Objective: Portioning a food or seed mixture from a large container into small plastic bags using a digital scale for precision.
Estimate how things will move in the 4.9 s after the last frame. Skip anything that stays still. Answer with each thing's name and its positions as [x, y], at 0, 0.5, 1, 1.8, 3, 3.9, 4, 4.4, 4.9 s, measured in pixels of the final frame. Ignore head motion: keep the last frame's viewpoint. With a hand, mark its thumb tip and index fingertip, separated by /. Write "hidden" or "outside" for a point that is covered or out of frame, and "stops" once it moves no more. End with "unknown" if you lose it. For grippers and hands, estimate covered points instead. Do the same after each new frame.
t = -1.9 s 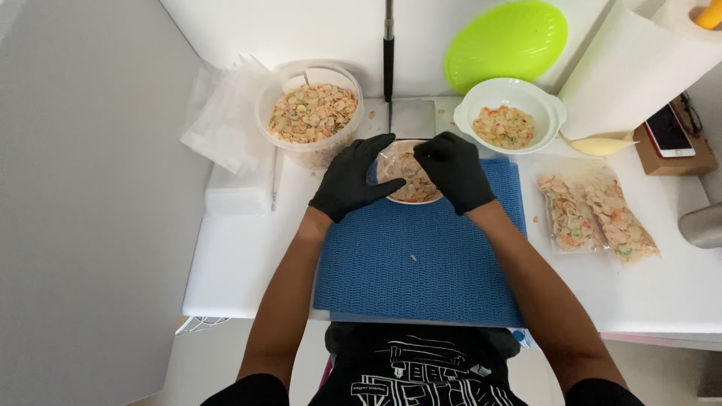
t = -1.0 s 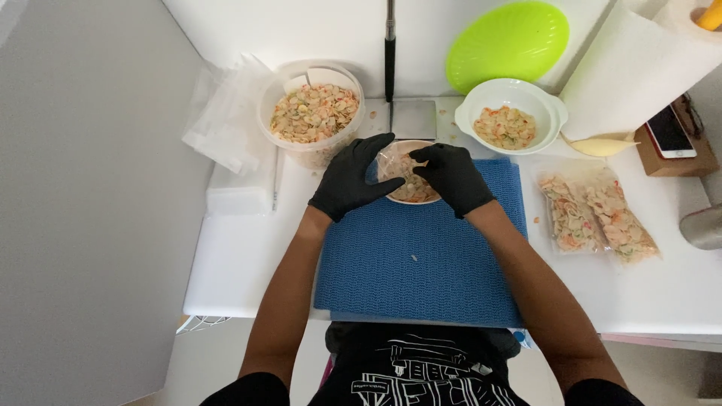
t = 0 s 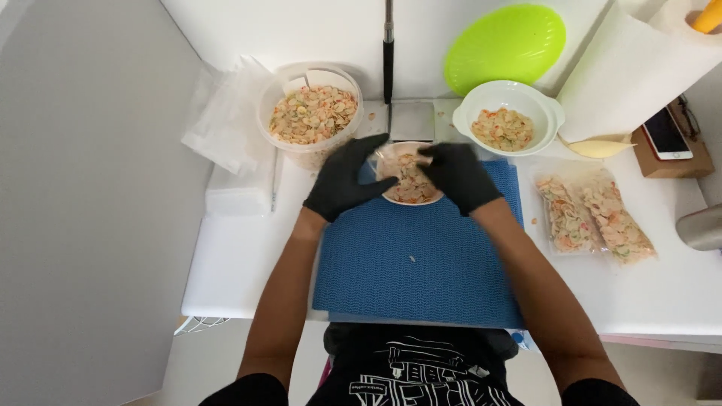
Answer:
right hand: [416, 167]/[416, 156] [418, 173]/[412, 165] [413, 170]/[412, 159] [420, 160]/[417, 152] [416, 162]/[415, 153] [420, 153]/[418, 143] [422, 147]/[421, 137] [417, 178]/[414, 176] [425, 152]/[423, 140]

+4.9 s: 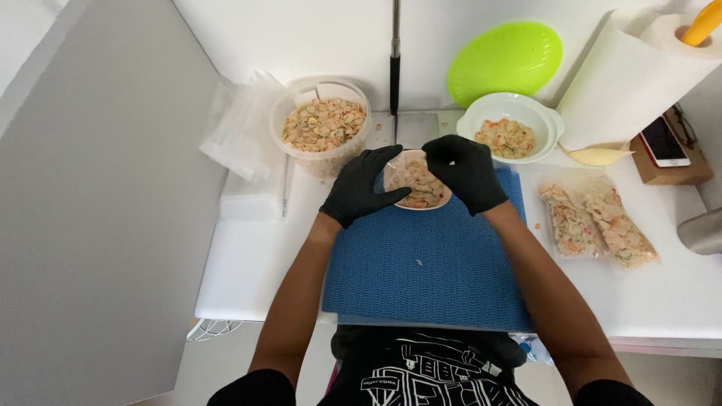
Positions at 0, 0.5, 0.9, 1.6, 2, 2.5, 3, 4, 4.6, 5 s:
right hand: [429, 160]/[427, 148] [414, 186]/[416, 183] [423, 175]/[419, 165] [416, 187]/[415, 182] [425, 169]/[422, 161] [418, 188]/[417, 185] [421, 169]/[416, 160] [427, 185]/[418, 180] [422, 174]/[420, 163] [422, 184]/[417, 176]

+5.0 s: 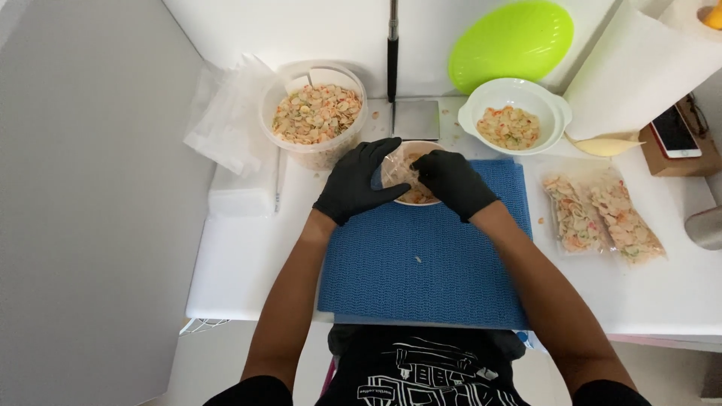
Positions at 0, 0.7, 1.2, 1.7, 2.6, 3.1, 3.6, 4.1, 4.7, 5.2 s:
right hand: [422, 176]/[417, 168] [419, 184]/[416, 182] [426, 169]/[420, 156] [416, 178]/[417, 169] [416, 182]/[415, 180] [423, 169]/[420, 165] [421, 156]/[418, 147] [416, 188]/[418, 177] [420, 185]/[419, 181] [420, 176]/[417, 164]

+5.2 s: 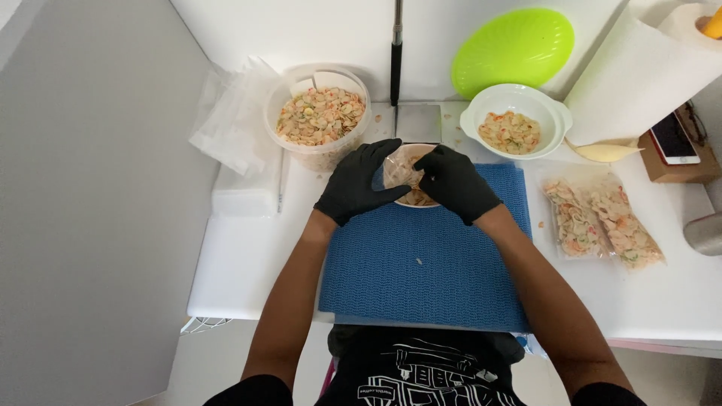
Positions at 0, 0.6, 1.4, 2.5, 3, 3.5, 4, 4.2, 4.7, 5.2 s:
right hand: [422, 181]/[419, 168] [417, 174]/[416, 160] [426, 175]/[418, 167] [425, 170]/[423, 163] [426, 160]/[425, 153] [421, 185]/[418, 181] [424, 156]/[424, 144] [412, 183]/[413, 174] [425, 178]/[422, 169] [423, 180]/[421, 170]

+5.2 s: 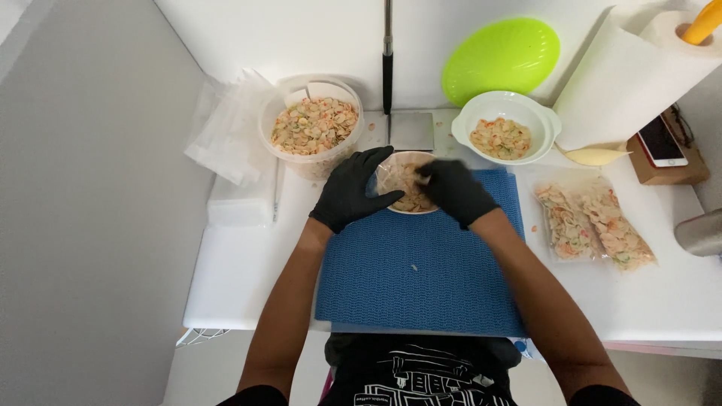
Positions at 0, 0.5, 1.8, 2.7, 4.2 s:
right hand: [417, 185]/[415, 176] [421, 195]/[416, 187] [412, 192]/[409, 187] [420, 168]/[419, 163] [413, 190]/[410, 185]

